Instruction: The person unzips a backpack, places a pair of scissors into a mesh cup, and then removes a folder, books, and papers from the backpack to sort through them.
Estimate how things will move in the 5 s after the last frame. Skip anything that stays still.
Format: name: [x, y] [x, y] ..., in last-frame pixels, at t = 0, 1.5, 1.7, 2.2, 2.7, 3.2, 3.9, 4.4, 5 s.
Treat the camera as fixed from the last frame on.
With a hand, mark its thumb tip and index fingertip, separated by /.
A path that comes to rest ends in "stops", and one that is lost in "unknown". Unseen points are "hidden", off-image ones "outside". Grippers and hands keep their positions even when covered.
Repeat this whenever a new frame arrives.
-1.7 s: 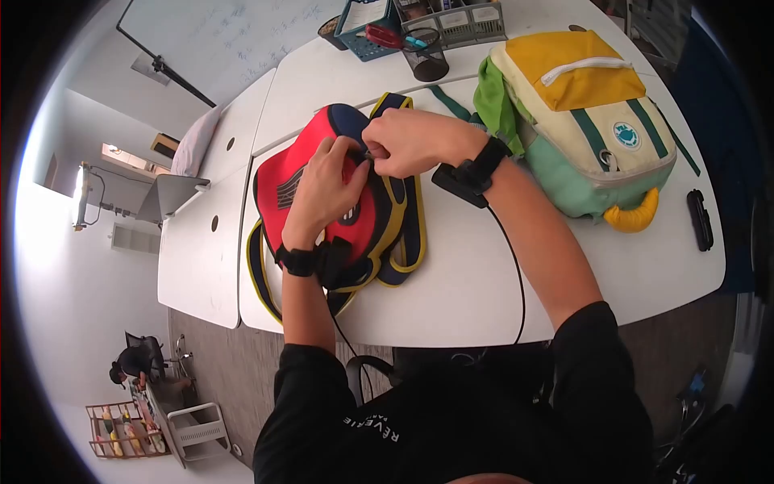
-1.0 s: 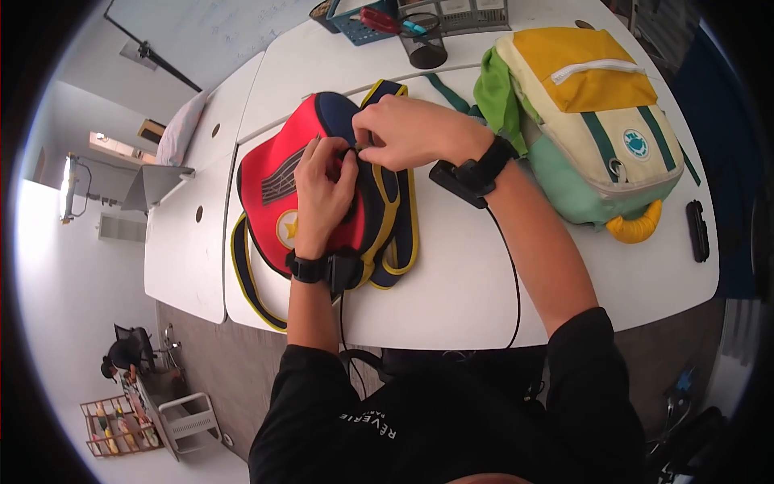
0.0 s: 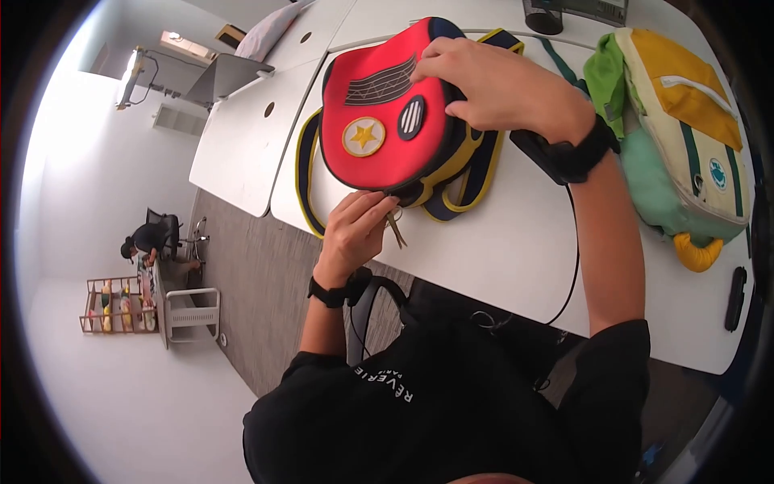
red and navy child's backpack: [393, 115] [397, 106] [390, 104] [386, 95] [314, 103] stops
black mesh pen cup: [543, 13] [543, 13] [543, 13] [543, 13] [543, 13] [543, 13] [516, 41] [495, 100] [475, 85]
large red-handled scissors: outside outside outside outside outside outside [491, 11] [456, 66] [428, 50]
small blue-handled scissors: outside outside outside outside outside outside [508, 24] [483, 80] [540, 5]
left hand: [384, 210]/[394, 198] [484, 153]/[487, 143] [490, 88]/[493, 76] [460, 126]/[462, 93] [355, 123]/[344, 97] [511, 40]/[501, 3] [505, 43]/[493, 31] [476, 108]/[471, 82] [446, 86]/[422, 38]
right hand: [461, 93]/[426, 75] [492, 58]/[487, 41] [485, 93]/[475, 89] [555, 21]/[542, 5] [549, 33]/[545, 12] [576, 41]/[576, 17] [664, 15]/[669, 3] [474, 90]/[481, 74] outside

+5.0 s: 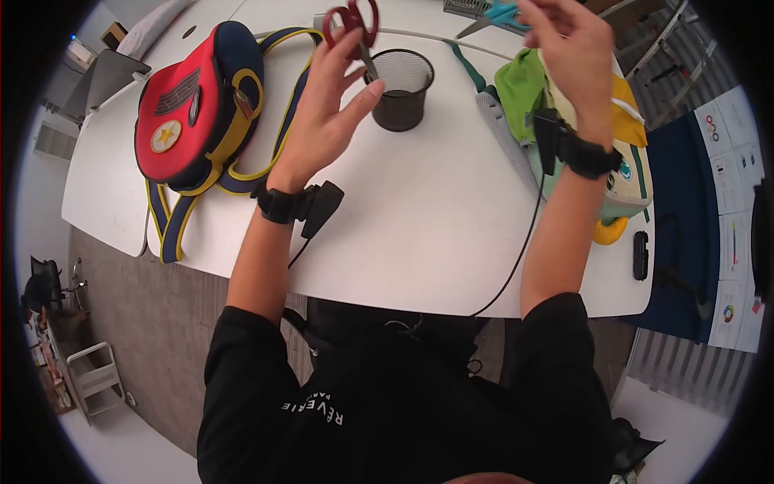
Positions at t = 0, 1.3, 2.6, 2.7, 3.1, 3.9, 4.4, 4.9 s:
large red-handled scissors: [362, 46] [476, 156] [478, 179] [472, 185] [471, 159] [465, 152] [463, 150] [462, 165]
small blue-handled scissors: [490, 18] [466, 141] stops
left hand: [383, 88]/[361, 31] [428, 197]/[448, 194] [435, 142]/[447, 138] [435, 140]/[449, 136] [437, 152]/[446, 123] [425, 135]/[435, 114] [425, 139]/[438, 118] [429, 135]/[435, 122]
right hand: [523, 7]/[523, 9] [503, 167]/[459, 149] [495, 191]/[454, 203] [459, 214]/[449, 203] [492, 190]/[489, 149] [482, 190]/[487, 148] [481, 194]/[486, 150] [475, 203]/[467, 163]

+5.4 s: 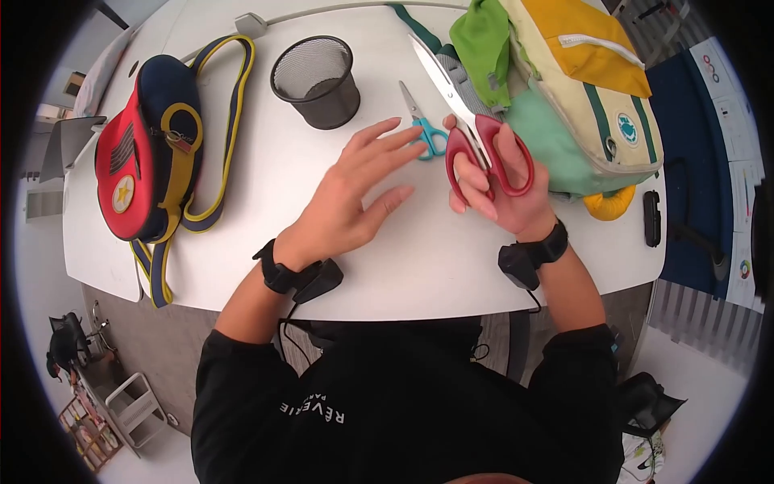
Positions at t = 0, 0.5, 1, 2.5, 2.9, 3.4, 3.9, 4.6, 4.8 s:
large red-handled scissors: [469, 121] [446, 152] [441, 150] [403, 146] [401, 146] [505, 100] [451, 131] [436, 133] [433, 127]
small blue-handled scissors: [421, 122] [421, 122] [421, 122] [421, 122] [421, 122] [421, 122] [417, 142] [387, 143] [413, 139]
left hand: [404, 193]/[426, 141] [396, 186]/[405, 129] [395, 188]/[402, 127] [373, 155]/[383, 127] [369, 153]/[380, 131] [404, 188]/[414, 155] [401, 195]/[399, 170] [365, 136]/[348, 149] [408, 179]/[393, 178]
right hand: [512, 119]/[443, 126] [532, 131]/[412, 185] [507, 130]/[408, 172] [454, 172]/[443, 125] [450, 173]/[453, 116] [490, 133]/[483, 91] [462, 163]/[465, 135] [458, 159]/[454, 141] [442, 179]/[424, 146]

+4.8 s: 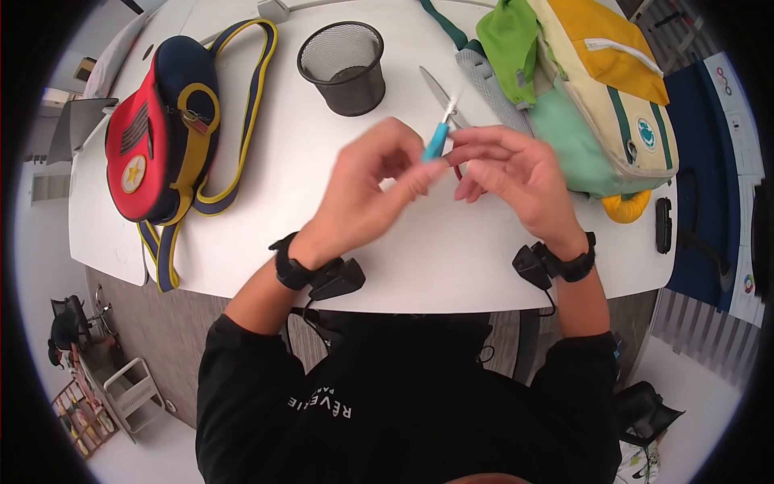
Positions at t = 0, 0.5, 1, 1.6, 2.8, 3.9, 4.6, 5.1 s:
black mesh pen cup: [343, 69] [343, 69] [339, 66] [356, 94] [330, 88] stops
small blue-handled scissors: [443, 128] [478, 142] [491, 128] [496, 120] [498, 132] [486, 137] [481, 140] [489, 140]
left hand: [438, 168]/[422, 166] [398, 146]/[397, 136] [367, 101]/[315, 38] [378, 124]/[322, 54] [285, 80]/[328, 70] [273, 80]/[338, 69] [270, 79]/[335, 64] [277, 83]/[345, 70]
right hand: [473, 170]/[454, 136] [476, 174]/[454, 148] [491, 148]/[464, 134] [508, 127]/[469, 131] [521, 154]/[463, 132] [493, 156]/[452, 140] [498, 170]/[451, 130] [522, 156]/[454, 150]

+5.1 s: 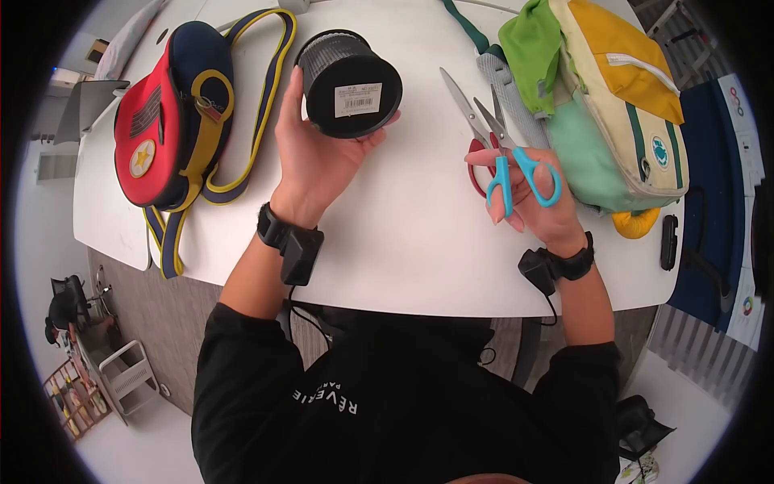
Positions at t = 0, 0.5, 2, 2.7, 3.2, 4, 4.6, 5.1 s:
black mesh pen cup: [347, 85] [348, 85] [349, 83] [352, 81] [351, 70] [377, 85] [381, 86] [366, 78]
small blue-handled scissors: [508, 148] [503, 150] [521, 144] [517, 147] [509, 125] [511, 122] [495, 134] [517, 130]
left hand: [297, 75]/[367, 66] [300, 71]/[364, 63] [300, 70]/[365, 66] [302, 71]/[368, 65] [300, 62]/[360, 62] [399, 124]/[338, 45] [400, 125]/[330, 44] [394, 122]/[318, 47]
right hand: [542, 168]/[472, 155] [513, 180]/[471, 149] [560, 159]/[478, 147] [532, 181]/[496, 137] [506, 155]/[491, 114] [508, 154]/[497, 113] [498, 167]/[482, 122] [517, 164]/[495, 119]

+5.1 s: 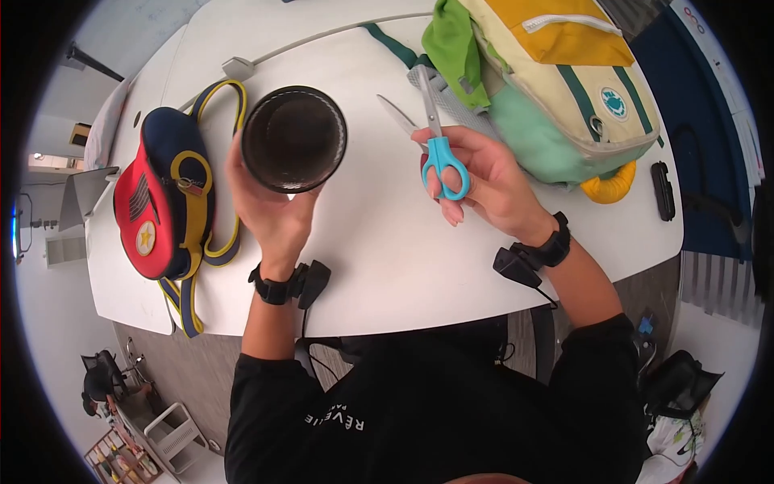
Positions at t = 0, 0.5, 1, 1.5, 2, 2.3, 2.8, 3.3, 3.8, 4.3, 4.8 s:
black mesh pen cup: [294, 138] [290, 141] [295, 138] [293, 137] [297, 138] [297, 137] [303, 139] [324, 137] [332, 137] [322, 152] [294, 141]
small blue-handled scissors: [438, 139] [466, 127] [460, 141] [461, 148] [459, 146] [451, 141] [446, 140] [439, 132] [434, 139] [440, 132] [437, 139]
left hand: [330, 167]/[248, 125] [328, 165]/[249, 126] [337, 166]/[255, 122] [331, 166]/[251, 123] [333, 170]/[254, 123] [333, 168]/[253, 124] [338, 170]/[259, 121] [351, 168]/[294, 118] [358, 172]/[305, 120] [285, 145]/[308, 128] [249, 137]/[296, 122]
right hand: [444, 172]/[415, 136] [525, 123]/[419, 136] [487, 166]/[422, 147] [495, 171]/[420, 155] [490, 165]/[418, 144] [480, 151]/[423, 131] [447, 171]/[423, 126] [439, 163]/[420, 123] [440, 167]/[410, 143] [442, 167]/[417, 122] [433, 165]/[413, 132]

